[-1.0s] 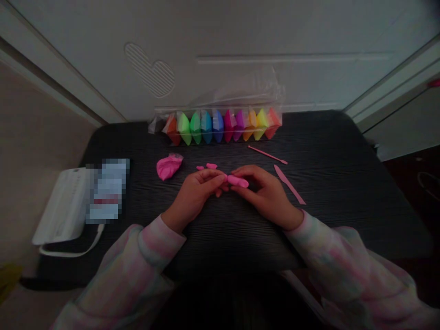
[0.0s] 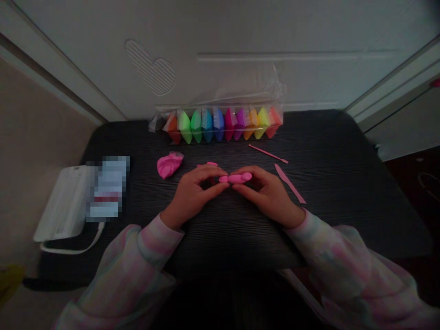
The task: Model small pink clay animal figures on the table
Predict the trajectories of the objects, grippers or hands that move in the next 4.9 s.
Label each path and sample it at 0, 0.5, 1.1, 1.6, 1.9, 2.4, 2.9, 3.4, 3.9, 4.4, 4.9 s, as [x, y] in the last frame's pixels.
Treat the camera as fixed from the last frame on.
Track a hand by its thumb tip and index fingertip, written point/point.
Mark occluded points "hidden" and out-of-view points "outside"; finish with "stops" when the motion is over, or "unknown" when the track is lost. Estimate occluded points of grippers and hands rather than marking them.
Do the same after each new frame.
pink clay animal head with ears: [236, 179] [236, 177] [232, 177] [235, 181] [233, 181] [232, 183] [232, 183] [232, 182] [234, 168] [239, 168] [244, 165]
plastic packet of pink clay: [169, 164] [169, 164] [169, 164] [169, 164] [169, 164] [169, 164] [169, 164] [169, 164] [169, 164] [172, 164] [200, 175]
small pink clay piece: [212, 164] [212, 164] [212, 164] [212, 164] [212, 164] [212, 164] [209, 161] [207, 158] [204, 160] stops
left hand: [229, 185]/[229, 178] [229, 185]/[229, 175] [227, 184]/[227, 175] [209, 170]/[207, 158] [207, 168]/[207, 158] [203, 169]/[207, 159] [214, 167]/[219, 164] [209, 157]/[212, 152] [203, 172]/[218, 163] [174, 167]/[164, 156] [193, 184]/[199, 182]
right hand: [234, 187]/[232, 177] [234, 187]/[234, 177] [236, 186]/[236, 163] [237, 182]/[236, 165] [236, 180]/[233, 168] [241, 171]/[240, 159] [243, 168]/[243, 155] [232, 194]/[228, 167] [236, 178]/[229, 162] [235, 170]/[227, 161] [208, 183]/[206, 175]

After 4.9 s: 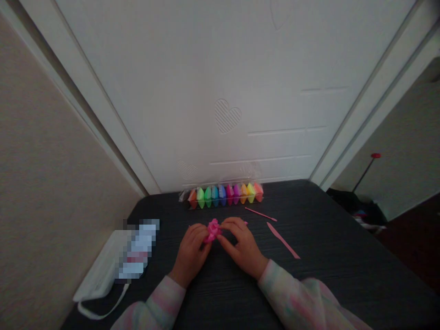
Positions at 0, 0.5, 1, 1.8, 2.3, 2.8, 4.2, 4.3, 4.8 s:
left hand: [208, 237]/[212, 235] [214, 244]/[219, 243] [211, 242]/[215, 238] [215, 236]/[215, 228] [210, 228]/[210, 229] [211, 226]/[209, 233] [209, 229]/[206, 232] [210, 230]/[208, 233] [214, 234]/[209, 236]
right hand: [218, 235]/[217, 229] [219, 235]/[217, 235] [225, 224]/[226, 230] [220, 228]/[220, 231] [218, 231]/[221, 231] [222, 231]/[223, 236] [225, 231]/[219, 228] [223, 234]/[219, 227] [221, 242]/[215, 235]

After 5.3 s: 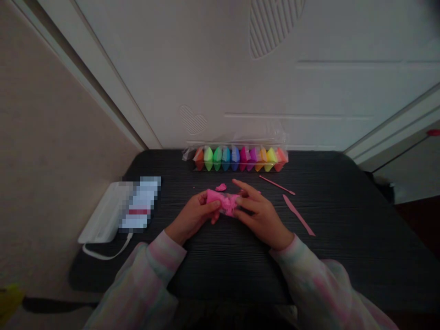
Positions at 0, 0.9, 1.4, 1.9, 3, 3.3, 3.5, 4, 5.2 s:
plastic packet of pink clay: [222, 202] [222, 210] [219, 208] [220, 205] [218, 206] [219, 208] [219, 206] [219, 199] [226, 190]
left hand: [223, 203]/[218, 203] [225, 208]/[221, 213] [224, 209]/[219, 216] [217, 198]/[221, 210] [227, 208]/[223, 204] [227, 213]/[221, 210] [226, 210]/[220, 208] [221, 202]/[216, 202] [232, 214]/[223, 202]
right hand: [234, 209]/[231, 210] [228, 219]/[224, 215] [224, 217]/[220, 210] [230, 212]/[224, 207] [225, 217]/[222, 213] [223, 223]/[226, 228] [225, 221]/[224, 224] [236, 206]/[237, 207] [232, 202]/[230, 203]

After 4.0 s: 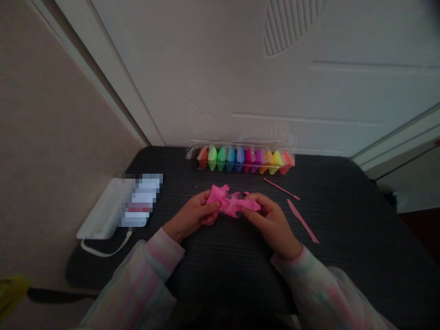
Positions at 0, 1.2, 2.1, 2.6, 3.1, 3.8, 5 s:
plastic packet of pink clay: [223, 201] [229, 191] [227, 194] [223, 186] [220, 184] [226, 186] [208, 175]
lump of pink clay: [250, 205] [247, 204] [246, 205] [254, 211] [242, 213] hidden [233, 222]
left hand: [224, 204]/[219, 203] [235, 216]/[226, 204] [225, 209]/[230, 203] [218, 197]/[218, 194] [218, 195]/[215, 192] [224, 204]/[224, 200] [205, 184]/[201, 183]
right hand: [240, 208]/[241, 209] [236, 204]/[233, 205] [233, 203]/[233, 209] [242, 208]/[243, 220] [231, 214]/[231, 191] [240, 205]/[237, 216] [221, 227]/[223, 220]

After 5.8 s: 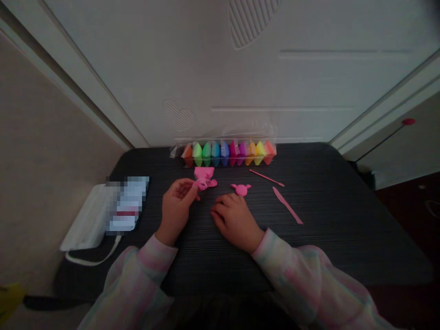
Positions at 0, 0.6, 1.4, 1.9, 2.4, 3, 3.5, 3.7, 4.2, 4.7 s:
plastic packet of pink clay: [203, 177] [219, 185] [219, 185] [220, 187] [220, 186] [214, 190] stops
left hand: [200, 185]/[196, 184] [210, 195]/[208, 192] [214, 201]/[213, 194] [210, 199]/[210, 195] [213, 199]/[215, 194] [214, 201]/[212, 201] stops
right hand: [212, 214]/[211, 214] [221, 199]/[219, 197] [220, 202]/[221, 201] [221, 206]/[222, 208] [221, 203]/[221, 201] [223, 199]/[222, 192] [222, 198]/[217, 194] [222, 198]/[219, 200] [223, 200]/[219, 190] [224, 197]/[222, 194]

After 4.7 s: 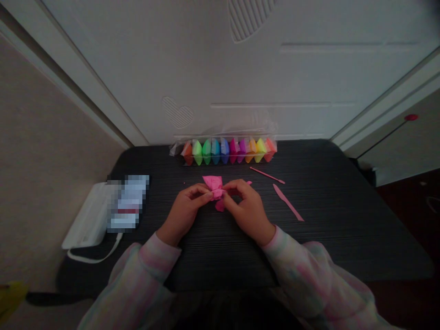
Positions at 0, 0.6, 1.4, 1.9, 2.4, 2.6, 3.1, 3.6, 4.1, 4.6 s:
left hand: [214, 195]/[211, 197] [207, 190]/[207, 194] [210, 193]/[209, 189] [217, 201]/[213, 192] [216, 203]/[215, 193] [216, 202]/[213, 190] [217, 203]/[215, 194] [212, 196]/[203, 184] stops
right hand: [224, 195]/[222, 191] [218, 195]/[214, 196] [221, 202]/[209, 194] [221, 200]/[217, 195] [219, 199]/[217, 198] [222, 195]/[219, 197] [221, 198]/[221, 199] [218, 198]/[215, 193] stops

